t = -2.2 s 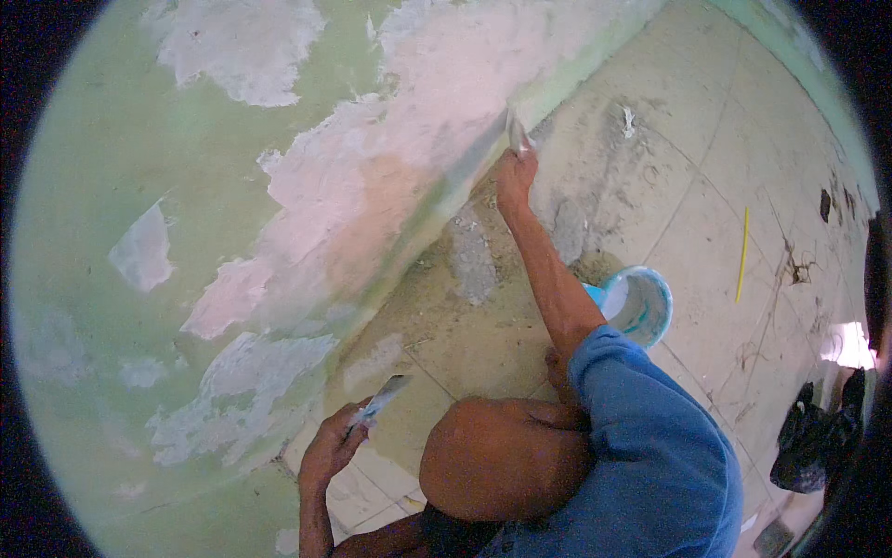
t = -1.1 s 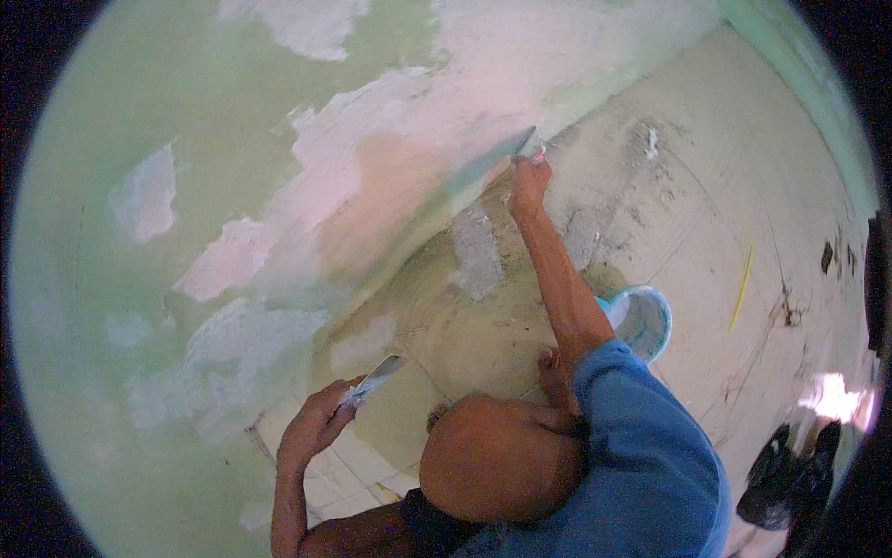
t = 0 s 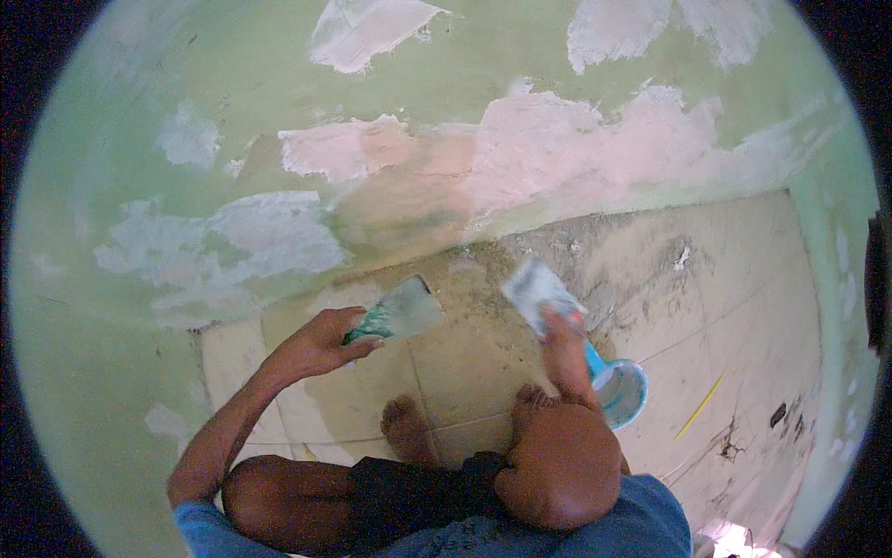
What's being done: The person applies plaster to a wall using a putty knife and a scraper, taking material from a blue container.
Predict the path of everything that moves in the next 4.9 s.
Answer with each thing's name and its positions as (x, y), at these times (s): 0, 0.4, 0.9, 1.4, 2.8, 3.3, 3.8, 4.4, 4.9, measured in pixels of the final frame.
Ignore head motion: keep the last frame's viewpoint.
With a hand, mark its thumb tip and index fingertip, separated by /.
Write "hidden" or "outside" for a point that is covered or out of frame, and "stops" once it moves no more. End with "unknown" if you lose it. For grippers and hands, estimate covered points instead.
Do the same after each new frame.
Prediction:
putty knife with teal-green handle: (390, 315) (552, 313) (448, 326) (355, 320) (519, 310) (488, 239) (498, 234) (432, 267) (442, 260)
flat metal scraper with red edge: (541, 294) (674, 389) (595, 258) (512, 301) (604, 266) (587, 225) (575, 217) (566, 233) (562, 262)
blue plastic container with handle: (616, 391) (616, 391) (616, 391) (616, 391) (632, 313) (626, 270) (643, 256) (556, 258) (547, 267)
left hand: (377, 345)/(373, 338) (537, 331)/(539, 320) (428, 338)/(420, 330) (367, 357)/(352, 346) (558, 324)/(542, 318) (526, 262)/(508, 256) (535, 255)/(517, 252) (459, 264)/(450, 259) (471, 262)/(465, 258)
right hand: (545, 308)/(542, 302) (683, 402)/(678, 395) (590, 279)/(588, 282) (506, 312)/(510, 290) (621, 268)/(607, 267) (605, 222)/(584, 221) (589, 218)/(567, 220) (578, 234)/(567, 235) (575, 265)/(567, 254)

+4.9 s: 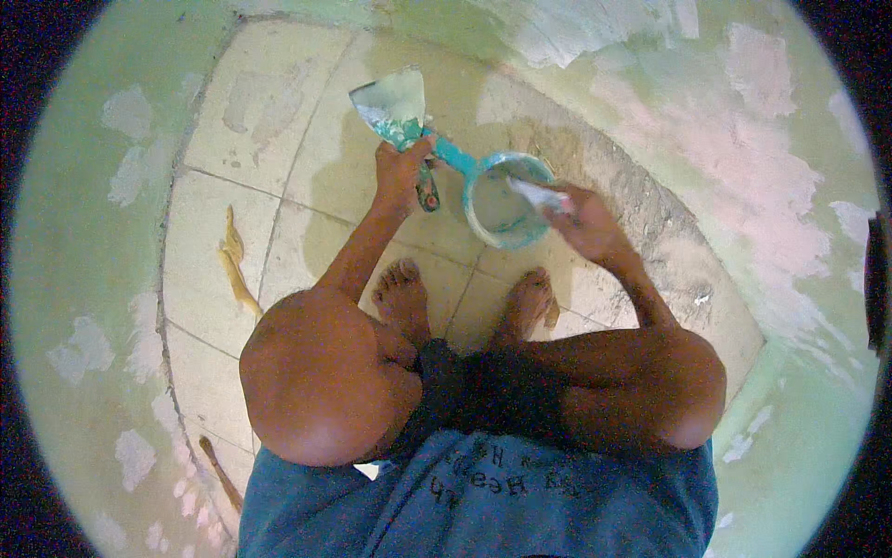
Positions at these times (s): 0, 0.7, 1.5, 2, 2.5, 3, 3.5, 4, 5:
putty knife with teal-green handle: (400, 123) (400, 126) (474, 129) (482, 119) (500, 121) (496, 137) (417, 52) (462, 75) (444, 114)
flat metal scraper with red edge: (539, 197) (477, 209) (498, 221) (507, 214) (519, 215) (544, 234) (609, 197) (584, 175) (523, 199)
blue plastic container with handle: (510, 199) (553, 135) (553, 135) (553, 135) (553, 135) (553, 135) (553, 135) (553, 135) (566, 163)
left hand: (433, 140)/(430, 132) (411, 134)/(433, 138) (413, 283)/(407, 266) (404, 290)/(399, 276) (377, 289)/(372, 276) (509, 171)/(528, 182) (452, 83)/(454, 84) (494, 109)/(497, 110) (492, 145)/(488, 139)
right hand: (551, 210)/(550, 191) (496, 213)/(478, 200) (510, 219)/(493, 195) (517, 211)/(502, 196) (527, 211)/(516, 190) (556, 227)/(547, 210) (615, 205)/(609, 193) (596, 179)/(597, 173) (517, 218)/(519, 220)

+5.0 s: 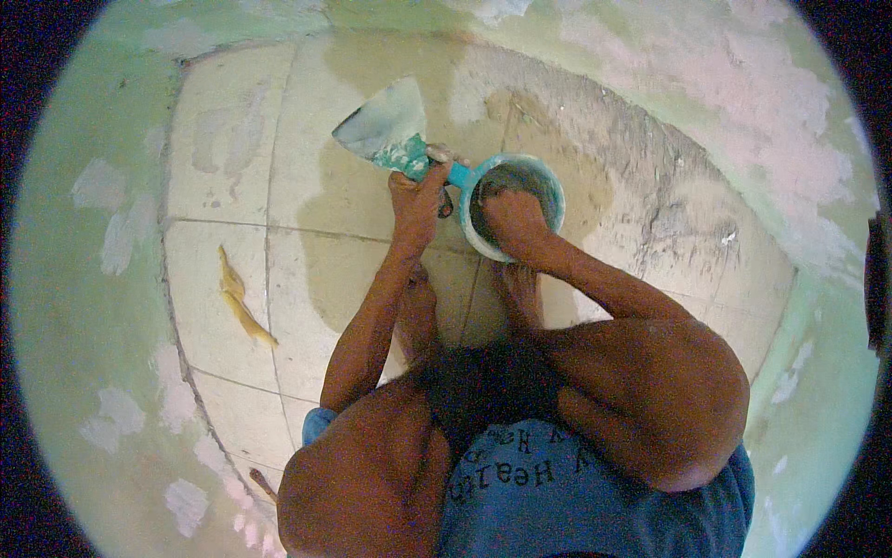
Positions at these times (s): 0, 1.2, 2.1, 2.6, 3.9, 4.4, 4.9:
putty knife with teal-green handle: (394, 139) (471, 104) (398, 140) (412, 130) stops
flat metal scraper with red edge: (495, 195) (509, 211) (488, 202) hidden hidden (480, 234) (474, 228)
blue plastic container with handle: (511, 206) (510, 224) (494, 219) stops
left hand: (449, 160)/(445, 153) (493, 147)/(490, 143) (444, 165)/(444, 160) (449, 159)/(450, 160) stops
right hand: (492, 217)/(495, 216) (521, 229)/(503, 217) (492, 218)/(500, 213) (502, 233)/(498, 229) (487, 241)/(487, 234) (488, 242)/(483, 238) (482, 240)/(477, 232)

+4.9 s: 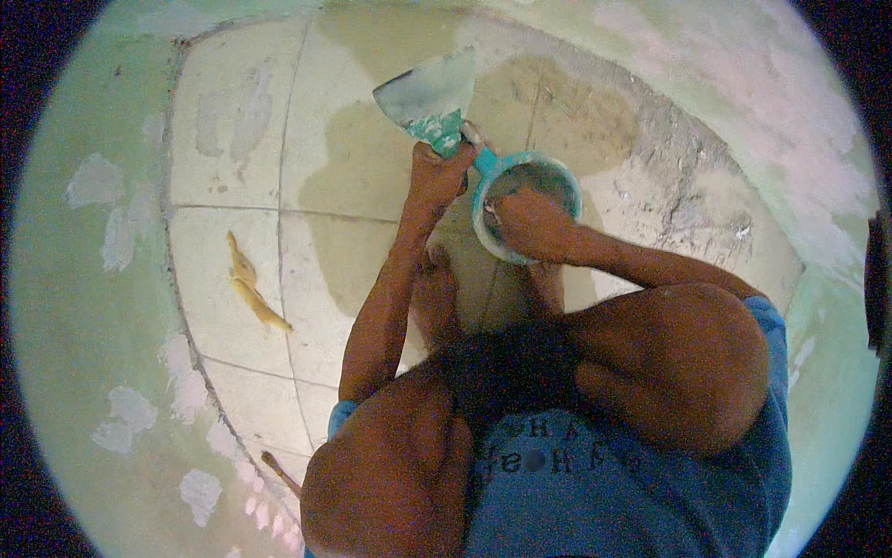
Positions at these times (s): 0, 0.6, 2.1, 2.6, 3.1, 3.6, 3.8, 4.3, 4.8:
putty knife with teal-green handle: (435, 112) (438, 110) (302, 176) (401, 156) (414, 144) (433, 141) (435, 136) (455, 118) (462, 108)
flat metal scraper with red edge: (495, 213) (508, 233) (526, 78) (535, 83) (535, 76) (505, 40) (524, 43) (546, 24) (517, 57)
blue plastic container with handle: (525, 206) (524, 206) (429, 87) (453, 23) stops
left hand: (477, 139)/(475, 141) (476, 140)/(474, 141) (321, 198)/(328, 194) (390, 192)/(412, 193) (415, 203)/(429, 179) (425, 213)/(435, 189) (427, 193)/(432, 167) (440, 169)/(453, 162) (444, 179)/(451, 158)
right hand: (503, 226)/(497, 218) (528, 242)/(520, 234) (548, 82)/(534, 68) (574, 81)/(563, 88) (576, 85)/(552, 101) (539, 57)/(521, 52) (536, 61)/(532, 46) (551, 55)/(538, 31) (547, 71)/(525, 46)

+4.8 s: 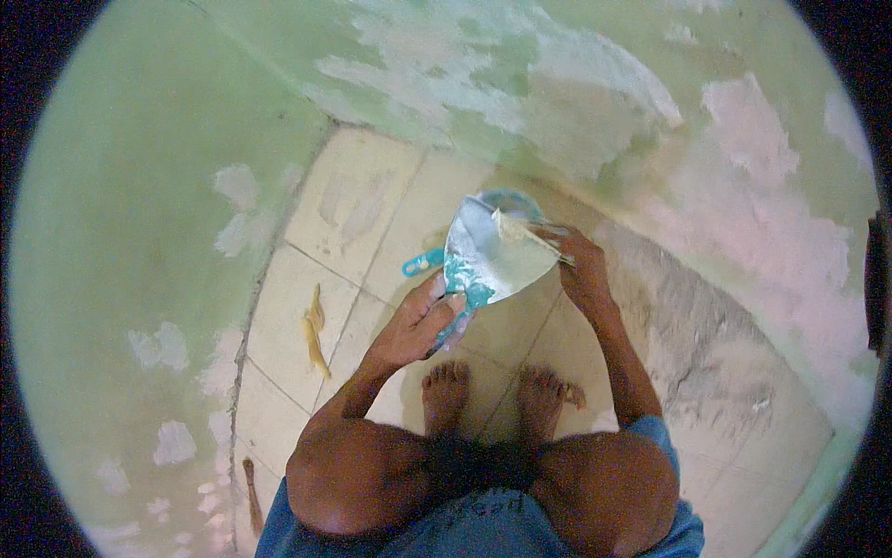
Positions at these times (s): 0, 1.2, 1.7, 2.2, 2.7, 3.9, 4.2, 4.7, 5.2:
putty knife with teal-green handle: (481, 268) (381, 258) (434, 236) (476, 266) (535, 335) (194, 153) (99, 194) (259, 267) (245, 274)
flat metal scraper with red edge: (537, 237) (570, 193) (605, 233) (621, 384) (610, 295) (334, 97) (296, 123) (279, 116) (310, 117)
blue plastic container with handle: (510, 206) (510, 206) (492, 188) (523, 241) (573, 354) (559, 388) stops
left hand: (456, 307)/(468, 297) (388, 283)/(381, 270) (437, 264)/(438, 257) (457, 293)/(469, 288) (504, 353)/(526, 344) (205, 179)/(206, 178) (121, 193)/(124, 188) (267, 283)/(267, 281) (256, 290)/(257, 293)
right hand: (558, 250)/(541, 230) (587, 209)/(572, 181) (604, 250)/(607, 228) (630, 410)/(641, 381) (652, 332)/(642, 274) (302, 114)/(362, 95) (274, 156)/(311, 109) (272, 132)/(280, 104) (305, 128)/(309, 106)

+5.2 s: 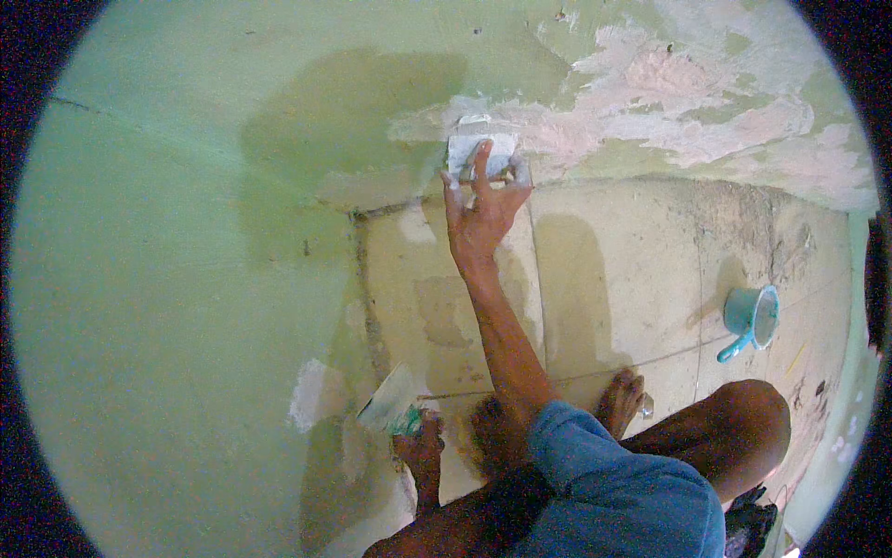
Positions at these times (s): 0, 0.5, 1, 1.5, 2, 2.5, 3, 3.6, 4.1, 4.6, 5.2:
putty knife with teal-green handle: (396, 409) (404, 402) (401, 400) (405, 396) (401, 398) (412, 386) (417, 387) (411, 396) (412, 396) (429, 357) (486, 341)
flat metal scraper with red edge: (479, 158) (478, 163) (473, 150) (459, 162) (430, 174) (505, 234) (473, 182) (493, 129) (590, 66) (594, 115) (489, 264)
left hand: (430, 416)/(428, 419) (439, 411)/(431, 411) (434, 410)/(428, 409) (434, 404)/(427, 403) (437, 400)/(426, 400) (445, 395)/(437, 392) (449, 395)/(441, 392) (445, 403)/(436, 401) (443, 402)/(435, 400) (434, 379)/(437, 368) (467, 365)/(464, 345)
right hand: (453, 177)/(490, 140) (445, 194)/(488, 140) (437, 173)/(492, 135) (416, 197)/(468, 142) (405, 205)/(434, 158) (511, 255)/(518, 243) (469, 189)/(475, 181) (482, 144)/(486, 123) (554, 74)/(578, 59) (552, 110)/(570, 93) (490, 249)/(489, 239)

